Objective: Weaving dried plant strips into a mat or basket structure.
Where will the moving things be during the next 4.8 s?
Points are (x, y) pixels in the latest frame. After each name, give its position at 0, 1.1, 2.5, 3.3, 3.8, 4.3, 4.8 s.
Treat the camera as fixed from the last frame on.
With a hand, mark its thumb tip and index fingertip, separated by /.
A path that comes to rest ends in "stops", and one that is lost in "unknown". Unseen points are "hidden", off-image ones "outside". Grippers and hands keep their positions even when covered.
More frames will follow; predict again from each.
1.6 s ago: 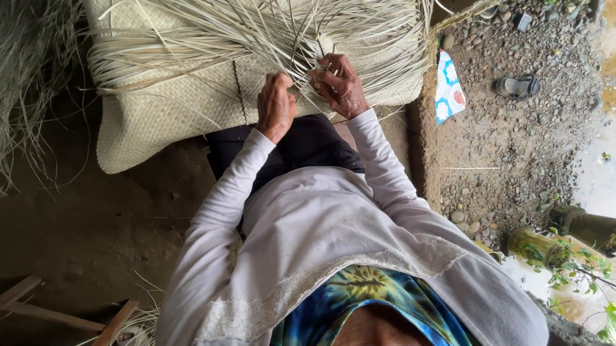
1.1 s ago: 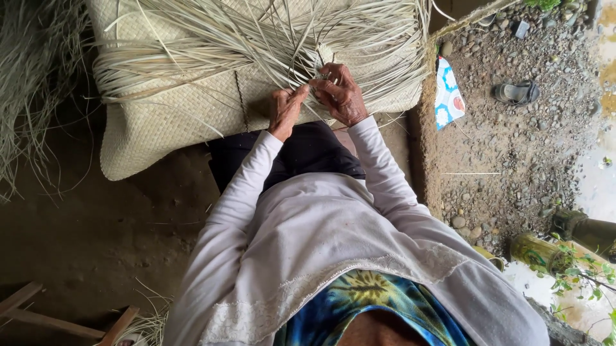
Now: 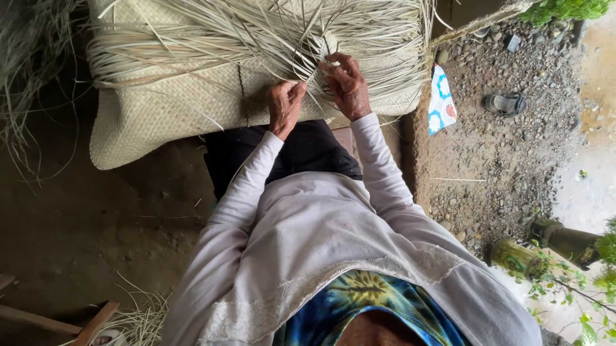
left hand: (303, 84)/(292, 100) (305, 84)/(309, 89) (311, 85)/(311, 91) (308, 84)/(310, 85) (310, 84)/(311, 85) (311, 84)/(311, 86) (310, 87)/(309, 92)
right hand: (330, 71)/(319, 64) (293, 75)/(292, 74) (327, 81)/(329, 74) (322, 92)/(323, 84) (323, 95)/(323, 89) (319, 97)/(332, 97) (301, 87)/(302, 93)

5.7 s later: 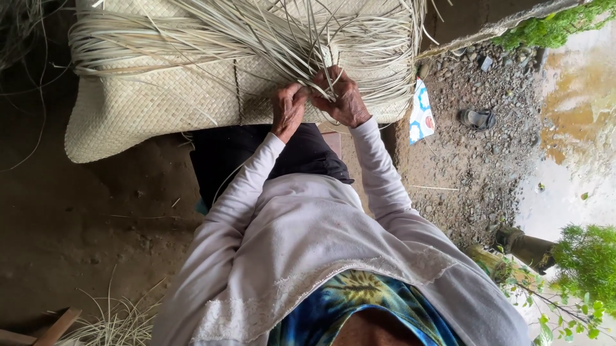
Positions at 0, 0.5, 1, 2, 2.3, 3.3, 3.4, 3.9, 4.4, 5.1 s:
left hand: (305, 90)/(304, 95) (309, 83)/(304, 93) (309, 85)/(307, 89) (313, 81)/(308, 90) (311, 87)/(309, 91) (311, 86)/(307, 90) (309, 86)/(307, 89) (313, 88)/(312, 96) (308, 86)/(307, 86) (311, 81)/(310, 82)
right hand: (311, 100)/(316, 95) (322, 86)/(326, 86) (322, 95)/(331, 97) (308, 76)/(321, 82) (291, 88)/(307, 88) (308, 80)/(317, 78) (308, 83)/(315, 79) (316, 96)/(325, 89) (324, 93)/(341, 100) (313, 86)/(324, 90)

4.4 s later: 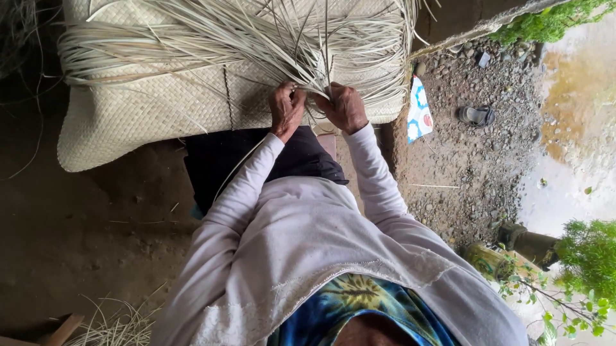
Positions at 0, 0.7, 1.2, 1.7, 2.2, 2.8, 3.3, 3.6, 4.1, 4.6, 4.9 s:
left hand: (298, 90)/(298, 91) (300, 86)/(299, 87) (305, 85)/(302, 75) (297, 87)/(296, 94) (302, 87)/(301, 91) (302, 87)/(300, 90) (303, 89)/(303, 89) (302, 88)/(301, 89) (299, 87)/(301, 88) (302, 88)/(299, 85) (299, 94)/(298, 94)
right hand: (313, 97)/(331, 104) (302, 91)/(314, 95) (297, 86)/(308, 80) (306, 96)/(312, 86) (312, 93)/(324, 91) (314, 101)/(330, 107) (316, 100)/(323, 104) (307, 89)/(311, 92) (300, 80)/(307, 76) (300, 83)/(313, 86) (303, 97)/(306, 83)

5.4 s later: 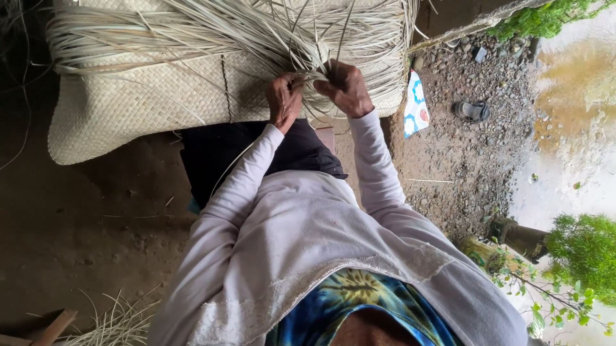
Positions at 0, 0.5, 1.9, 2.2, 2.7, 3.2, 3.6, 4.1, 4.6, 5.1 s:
left hand: (305, 78)/(304, 79) (303, 79)/(302, 82) (303, 81)/(302, 76) (306, 78)/(304, 81) (304, 79)/(300, 82) (303, 80)/(299, 85) (305, 86)/(297, 89) (313, 77)/(313, 65) (305, 80)/(304, 78) (303, 81)/(302, 80)
right hand: (314, 80)/(325, 84) (312, 94)/(330, 102) (306, 80)/(318, 78) (307, 91)/(309, 68) (319, 93)/(324, 95) (310, 89)/(325, 98) (313, 85)/(317, 67) (305, 80)/(315, 71) (307, 89)/(316, 80) (318, 88)/(332, 89)

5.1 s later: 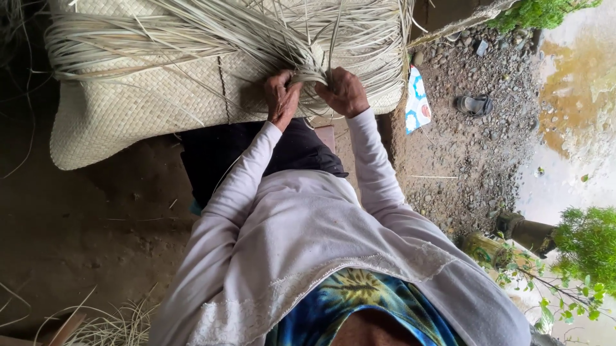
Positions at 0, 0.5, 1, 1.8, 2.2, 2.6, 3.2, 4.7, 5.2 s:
partly woven piece of dried plant strips: (313, 56) (312, 56) (310, 54) (305, 52) (305, 51) (310, 59) (298, 49) (303, 53) (299, 61)
left hand: (299, 79)/(298, 79) (301, 81)/(296, 84) (302, 78)/(294, 84) (301, 79)/(300, 77) (307, 77)/(303, 76) (305, 79)/(304, 83) (288, 69)/(287, 68) (296, 66)/(293, 57) unknown
right hand: (314, 86)/(328, 87) (305, 86)/(324, 94) (307, 72)/(308, 75) (300, 69)/(302, 69) (304, 67)/(316, 68) (302, 98)/(306, 76) (392, 53)/(405, 44) (294, 109)/(312, 67) (300, 105)/(306, 74)

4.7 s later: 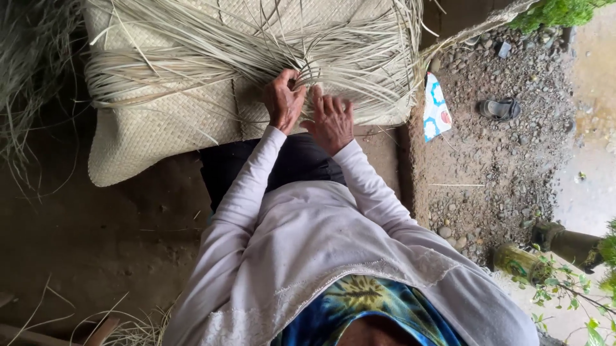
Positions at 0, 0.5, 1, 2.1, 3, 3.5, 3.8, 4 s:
partly woven piece of dried plant strips: (308, 74) (305, 81) (304, 84) (288, 77) (280, 72) (270, 63) (267, 62) (279, 70)
right hand: (302, 127)/(316, 87) (308, 122)/(312, 93) (321, 121)/(319, 89) (303, 108)/(289, 100) (289, 122)/(283, 93) (266, 94)/(264, 95) (253, 81)/(259, 77) (279, 101)/(283, 84)

